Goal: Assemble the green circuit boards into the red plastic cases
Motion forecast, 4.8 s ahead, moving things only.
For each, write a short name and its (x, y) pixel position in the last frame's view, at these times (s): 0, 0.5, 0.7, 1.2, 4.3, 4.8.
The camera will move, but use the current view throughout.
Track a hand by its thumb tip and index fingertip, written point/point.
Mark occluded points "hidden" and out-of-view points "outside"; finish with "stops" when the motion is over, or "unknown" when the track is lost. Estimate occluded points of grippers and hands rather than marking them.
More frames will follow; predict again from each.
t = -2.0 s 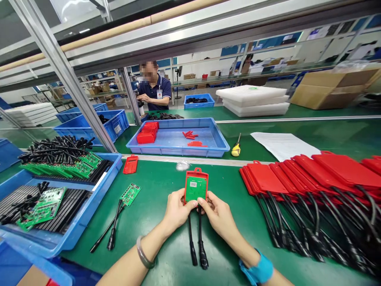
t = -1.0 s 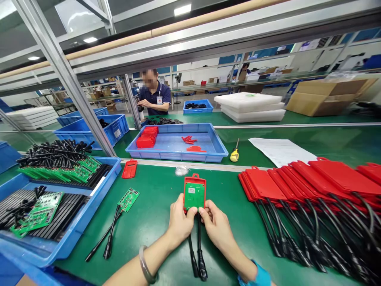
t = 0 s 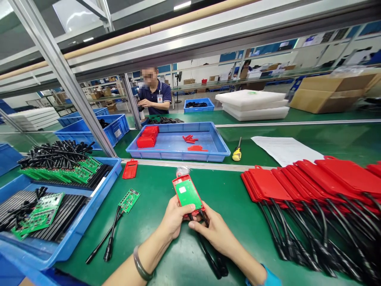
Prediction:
stack of red plastic lids: (196, 149) (196, 149) (196, 149) (194, 150) (182, 146) (179, 148)
left hand: (197, 205)/(195, 201) (192, 201)/(190, 192) stops
right hand: (189, 222)/(188, 206) (196, 157)/(195, 155) (195, 144)/(195, 144) (194, 148)/(196, 148) (183, 150)/(183, 148) (179, 151)/(180, 150)

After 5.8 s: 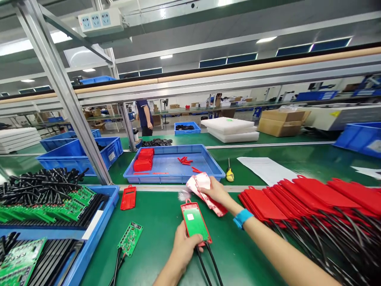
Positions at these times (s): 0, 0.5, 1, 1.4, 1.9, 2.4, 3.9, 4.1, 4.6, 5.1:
red plastic case with circuit board and cables: (195, 222) (195, 224) (204, 228) (207, 230) (212, 233) (217, 235) (227, 255) (217, 240) (220, 247) (220, 246)
stack of red plastic lids: (205, 193) (206, 198) (214, 201) stops
red plastic lid: hidden (215, 187) (233, 221) (223, 232) (215, 234) (217, 235) (227, 252) (217, 238) (220, 244) (220, 243)
left hand: (204, 235)/(200, 224) (203, 236)/(200, 225) (212, 243)/(206, 227) (201, 226)/(207, 223) (200, 227)/(206, 223) (210, 236)/(211, 225) (223, 264)/(225, 255) (215, 249)/(212, 244) (223, 255)/(220, 252) (212, 247)/(209, 246)
right hand: (200, 187)/(204, 180) (211, 189)/(216, 186) (235, 208)/(221, 212) (222, 225)/(218, 222) (216, 232)/(213, 216) (218, 227)/(213, 215) (215, 240)/(217, 261) (229, 252)/(214, 233) (223, 241)/(221, 248) (217, 252)/(219, 253)

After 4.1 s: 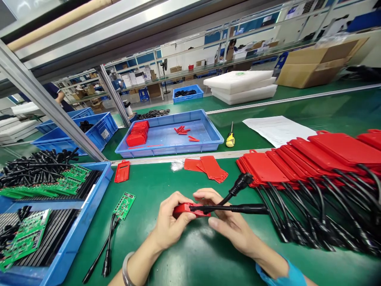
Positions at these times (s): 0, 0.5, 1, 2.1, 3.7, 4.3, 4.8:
red plastic case with circuit board and cables: (189, 211) (192, 216) (192, 215) (189, 213) (270, 164) stops
green circuit board with cables: (124, 205) (124, 205) (124, 205) (124, 205) (128, 203) (174, 190) (184, 182)
red plastic lid: (189, 208) (192, 213) (192, 213) (190, 213) (270, 163) stops
left hand: (195, 214)/(194, 209) (204, 218)/(202, 215) (192, 212)/(190, 211) (183, 195)/(187, 193) (127, 218)/(124, 197) (145, 179)/(141, 170) unknown
right hand: (208, 217)/(196, 200) (203, 208)/(201, 214) (197, 217)/(200, 217) (198, 209)/(187, 205) (207, 197)/(205, 180) (186, 204)/(177, 197) (187, 204)/(185, 192)

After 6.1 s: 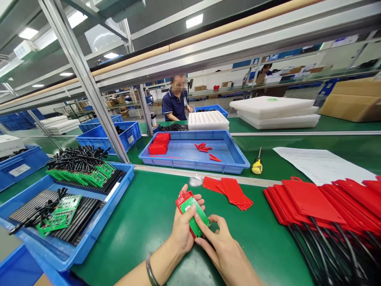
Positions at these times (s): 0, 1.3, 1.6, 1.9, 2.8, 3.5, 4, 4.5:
green circuit board with cables: (195, 216) (200, 229) (201, 222) (189, 219) (184, 213) (184, 215) (185, 215) (191, 218)
red plastic case: (190, 211) (198, 227) (199, 219) (188, 215) (180, 210) (181, 212) (182, 213) (187, 216)
left hand: (195, 205)/(184, 189) (199, 207)/(199, 202) (195, 206)/(197, 195) (192, 212)/(194, 197) (180, 201)/(181, 192) (178, 202)/(180, 194) (179, 202)/(183, 195) (184, 201)/(189, 196)
right hand: (199, 237)/(192, 215) (204, 233)/(199, 243) (204, 227)/(198, 238) (198, 222)/(197, 235) (203, 236)/(197, 238) (200, 234)/(198, 247) (197, 236)/(201, 263) (205, 229)/(206, 242)

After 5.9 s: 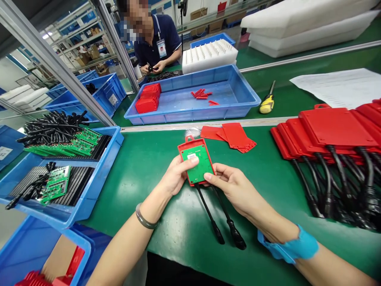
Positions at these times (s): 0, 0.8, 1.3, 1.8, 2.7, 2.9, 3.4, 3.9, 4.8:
green circuit board with cables: (197, 164) (194, 155) (196, 155) (201, 160) (212, 176) (212, 174) (194, 161) (194, 162) (212, 153)
red plastic case: (196, 161) (193, 152) (195, 152) (200, 157) (213, 174) (212, 172) (193, 159) (193, 159) (212, 151)
left hand: (201, 160)/(205, 155) (200, 160)/(198, 154) (201, 160)/(198, 154) (208, 165)/(204, 154) (220, 176)/(218, 168) (218, 172)/(216, 164) (199, 159)/(197, 157) (201, 161)/(197, 156) (213, 170)/(199, 167)
right hand: (202, 174)/(204, 176) (204, 173)/(207, 174) (208, 170)/(208, 170) (207, 169)/(214, 174) (218, 159)/(210, 159) (219, 156)/(207, 155) (198, 182)/(193, 178) (204, 171)/(203, 171) (213, 165)/(213, 162)

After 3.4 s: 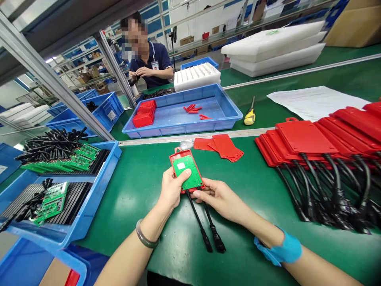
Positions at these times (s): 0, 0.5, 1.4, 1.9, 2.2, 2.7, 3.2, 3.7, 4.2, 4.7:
green circuit board with cables: (188, 172) (188, 173) (203, 164) (211, 171) (210, 169) (211, 170) (212, 167) (213, 166) (199, 178) (190, 173)
red plastic case: (187, 171) (187, 170) (203, 162) (212, 169) (211, 167) (212, 167) (212, 165) (214, 164) (199, 176) (190, 172)
stack of red plastic lids: (220, 146) (220, 146) (220, 146) (220, 146) (220, 146) (220, 146) (220, 146) (220, 146) (220, 146) (212, 142)
left hand: (192, 170)/(190, 168) (194, 172)/(191, 167) (205, 180)/(193, 178) (211, 184)/(196, 183) (211, 183)/(194, 181) (211, 183)/(195, 182) (219, 195)/(206, 180) (208, 184)/(204, 179) (202, 178)/(206, 176) (194, 171)/(196, 168)
right hand: (192, 192)/(188, 189) (197, 182)/(197, 181) (204, 175)/(205, 173) (203, 177)/(201, 173) (205, 175)/(198, 171) (204, 175)/(199, 172) (206, 173)/(201, 173) (209, 172)/(202, 172) (196, 185)/(196, 169) (215, 150)/(225, 149)

